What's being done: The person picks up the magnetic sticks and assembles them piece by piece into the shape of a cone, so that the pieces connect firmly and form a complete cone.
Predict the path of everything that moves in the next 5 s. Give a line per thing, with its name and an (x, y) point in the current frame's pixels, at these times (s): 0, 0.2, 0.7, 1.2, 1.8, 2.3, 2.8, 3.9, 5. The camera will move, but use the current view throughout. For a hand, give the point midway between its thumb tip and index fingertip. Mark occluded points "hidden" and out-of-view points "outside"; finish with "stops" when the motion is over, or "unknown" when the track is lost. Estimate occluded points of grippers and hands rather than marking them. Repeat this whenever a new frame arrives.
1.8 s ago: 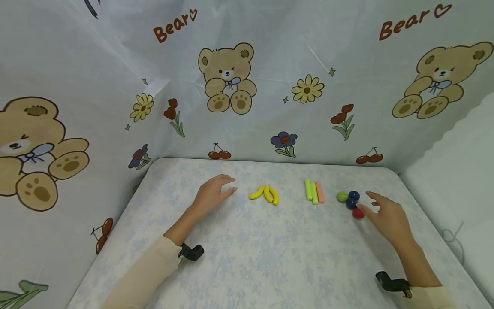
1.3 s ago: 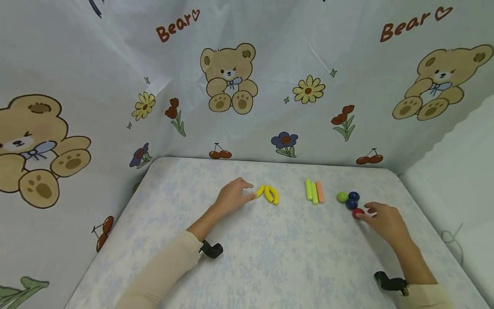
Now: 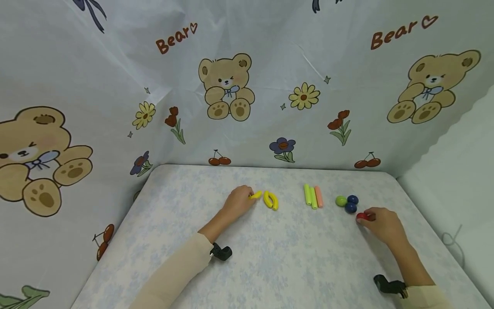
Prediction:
curved yellow magnetic stick: (254, 197) (252, 196) (251, 204) (248, 212) (251, 221) (254, 224) (256, 227) (254, 236) (252, 234)
red magnetic ball: (362, 217) (363, 217) (345, 216) (320, 213) (291, 211) (278, 214) (274, 218) (266, 223) (263, 222)
left hand: (258, 199) (257, 198) (254, 205) (251, 213) (255, 222) (258, 226) stops
right hand: (367, 219) (368, 219) (349, 218) (324, 215) (295, 212) (281, 216) (277, 220) (271, 224) (284, 205)

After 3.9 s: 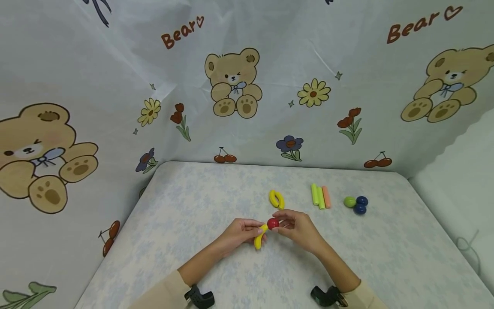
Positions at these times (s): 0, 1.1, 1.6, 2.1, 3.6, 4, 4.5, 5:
curved yellow magnetic stick: (280, 199) (280, 199) (280, 199) (283, 200) (285, 220) (284, 221) (282, 222) (279, 223)
right hand: (277, 225) (291, 206) (286, 196) (286, 198) (287, 222) (284, 224) stops

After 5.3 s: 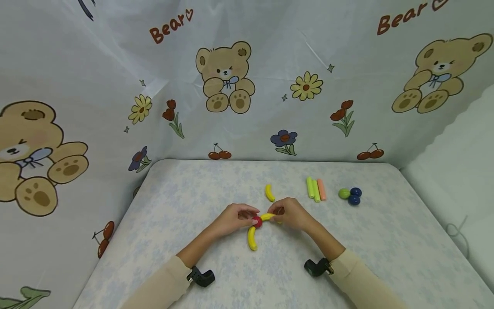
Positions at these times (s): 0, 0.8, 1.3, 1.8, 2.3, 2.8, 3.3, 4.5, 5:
dark blue magnetic ball: (354, 200) (354, 200) (354, 200) (354, 200) (354, 200) (353, 200) (353, 200) (314, 196) (291, 209)
right hand: (274, 218) (289, 211) (316, 196) (340, 190) (360, 195) (359, 200) (358, 201) (318, 198) (295, 209)

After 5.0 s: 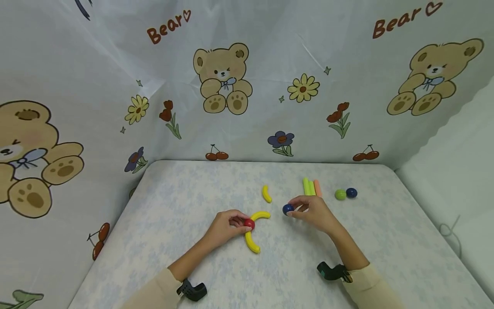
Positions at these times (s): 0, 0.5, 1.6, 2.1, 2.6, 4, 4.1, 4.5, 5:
dark blue magnetic ball: (288, 209) (282, 215) (275, 215) (272, 215) (270, 215) (266, 214) stops
left hand: (254, 225) (253, 215) (261, 213) (259, 214) stops
right hand: (292, 210) (285, 217) (278, 217) (275, 216) (273, 216) (269, 193) (268, 193) (267, 196) (274, 196)

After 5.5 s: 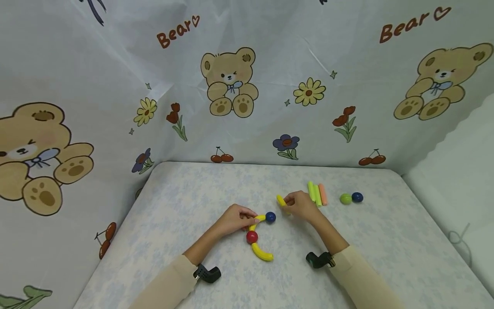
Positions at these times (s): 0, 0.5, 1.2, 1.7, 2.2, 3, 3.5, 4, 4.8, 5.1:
curved yellow magnetic stick: (261, 254) (261, 254) (259, 250) (259, 249) (259, 249) (268, 252) (274, 256) stops
red magnetic ball: (252, 237) (252, 237) (250, 234) (250, 233) (250, 233) (254, 241) (259, 246) stops
curved yellow magnetic stick: (257, 221) (257, 221) (255, 217) (255, 217) (254, 217) (253, 225) (254, 231) stops
curved yellow magnetic stick: (283, 204) (286, 212) (288, 214) (286, 217) (284, 219) stops
right hand: (286, 207) (289, 214) (290, 217) (289, 219) (286, 220) (286, 220) (286, 220) (294, 212) (334, 190) (347, 191)

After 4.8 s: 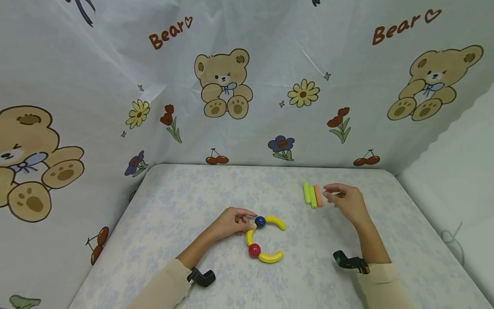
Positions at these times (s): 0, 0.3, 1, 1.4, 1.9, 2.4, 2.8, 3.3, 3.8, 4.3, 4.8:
curved yellow magnetic stick: (271, 258) (271, 258) (271, 258) (271, 258) (271, 258) (271, 258) (271, 258) (271, 258) (272, 257) (274, 251) (275, 249)
curved yellow magnetic stick: (250, 234) (250, 234) (250, 234) (250, 234) (250, 234) (250, 234) (250, 234) (250, 234) (248, 235) (245, 238) (244, 243)
dark blue magnetic ball: (260, 221) (260, 221) (260, 221) (260, 221) (260, 221) (260, 221) (260, 221) (260, 221) (256, 224) (248, 223) (244, 225)
curved yellow magnetic stick: (276, 221) (276, 221) (276, 221) (276, 221) (276, 221) (276, 221) (276, 221) (277, 222) (273, 219) (263, 213) (257, 214)
green magnetic ball: (341, 200) (341, 200) (341, 202) (340, 203) (338, 198) (324, 194) (310, 207) (301, 221) (295, 223) (287, 223) (280, 220)
left hand: (259, 223) (259, 223) (259, 224) (258, 223) (260, 222) (260, 223) (262, 218) (279, 219) (275, 219) (266, 214) (260, 216)
right hand: (329, 191) (342, 192) (343, 200) (342, 202) (341, 196) (327, 192) (312, 206) (304, 220) (297, 222) (289, 222) (282, 220)

